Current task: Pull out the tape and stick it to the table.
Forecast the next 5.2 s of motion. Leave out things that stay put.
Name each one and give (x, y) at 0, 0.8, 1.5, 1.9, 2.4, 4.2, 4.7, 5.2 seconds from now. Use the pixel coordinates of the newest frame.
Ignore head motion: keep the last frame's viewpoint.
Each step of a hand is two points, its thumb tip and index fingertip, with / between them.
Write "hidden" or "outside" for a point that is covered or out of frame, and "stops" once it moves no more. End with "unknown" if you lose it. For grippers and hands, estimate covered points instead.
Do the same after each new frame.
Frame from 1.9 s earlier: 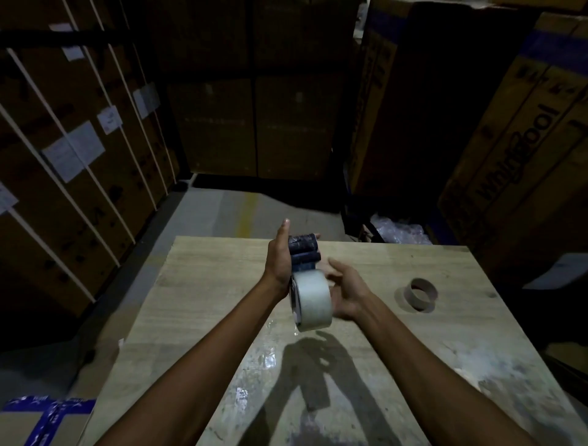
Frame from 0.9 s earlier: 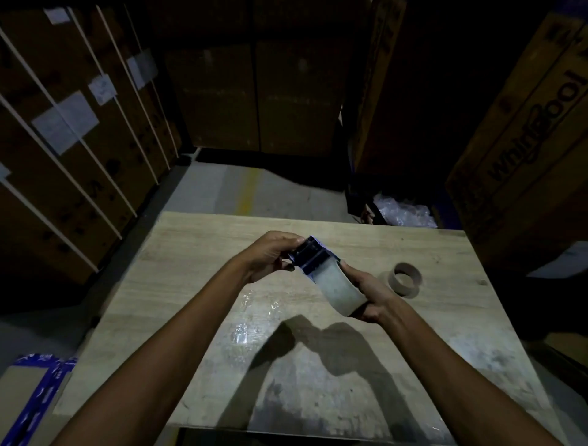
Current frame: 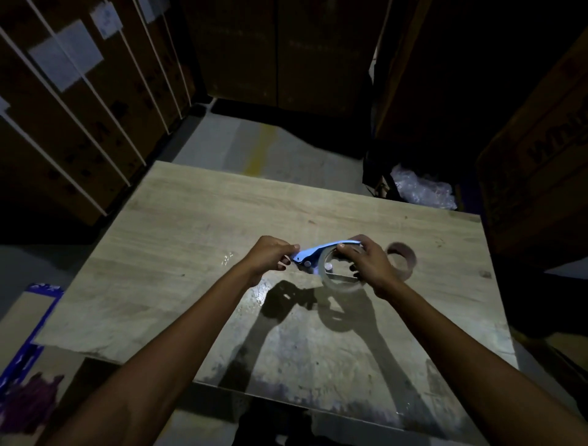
blue tape dispenser with clear tape roll: (333, 261) (311, 286) (315, 296) (311, 296) (304, 295) hidden hidden (344, 327)
left hand: (298, 248)/(296, 259) (289, 288)/(292, 286) (291, 291)/(297, 291) (283, 294)/(288, 294) (286, 311)/(295, 290) unknown
right hand: (339, 244)/(344, 250) (309, 292)/(309, 273) (307, 299)/(312, 279) (300, 303)/(310, 282) (297, 304)/(307, 291) unknown

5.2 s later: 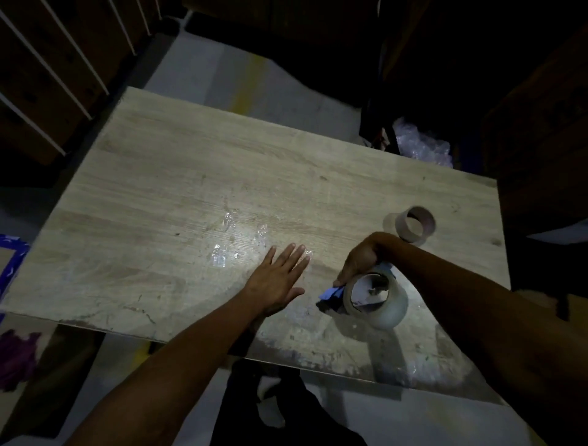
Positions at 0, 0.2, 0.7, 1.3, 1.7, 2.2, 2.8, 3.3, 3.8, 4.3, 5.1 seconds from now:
blue tape dispenser with clear tape roll: (365, 296) (363, 294) (363, 290) (338, 269) (326, 267) (329, 266) (326, 263) (321, 255) stops
left hand: (304, 285)/(304, 253) (300, 264)/(294, 245) (338, 289)/(323, 255) (310, 258)/(307, 244) (299, 258)/(298, 257) (302, 252)/(300, 253) (301, 257)/(295, 252) (295, 261)/(292, 253) (299, 279)/(300, 256) (296, 283)/(298, 256) (293, 280)/(296, 258)
right hand: (339, 287)/(351, 290) (344, 275)/(349, 288) (356, 263)/(356, 281) (332, 243)/(327, 248) (317, 248)/(313, 240) (318, 250)/(323, 246) (324, 258)/(330, 239) (305, 276)/(315, 248) (307, 277)/(326, 240) (311, 279)/(329, 244) (316, 281)/(326, 247)

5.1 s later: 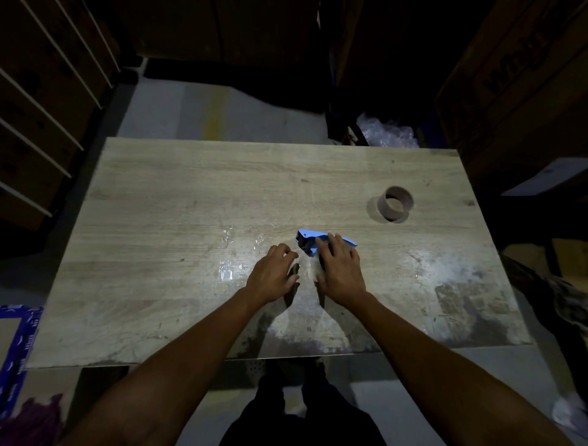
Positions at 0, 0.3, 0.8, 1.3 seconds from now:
left hand: (298, 276)/(296, 256) (301, 278)/(298, 258) (314, 284)/(307, 271) (314, 276)/(311, 269)

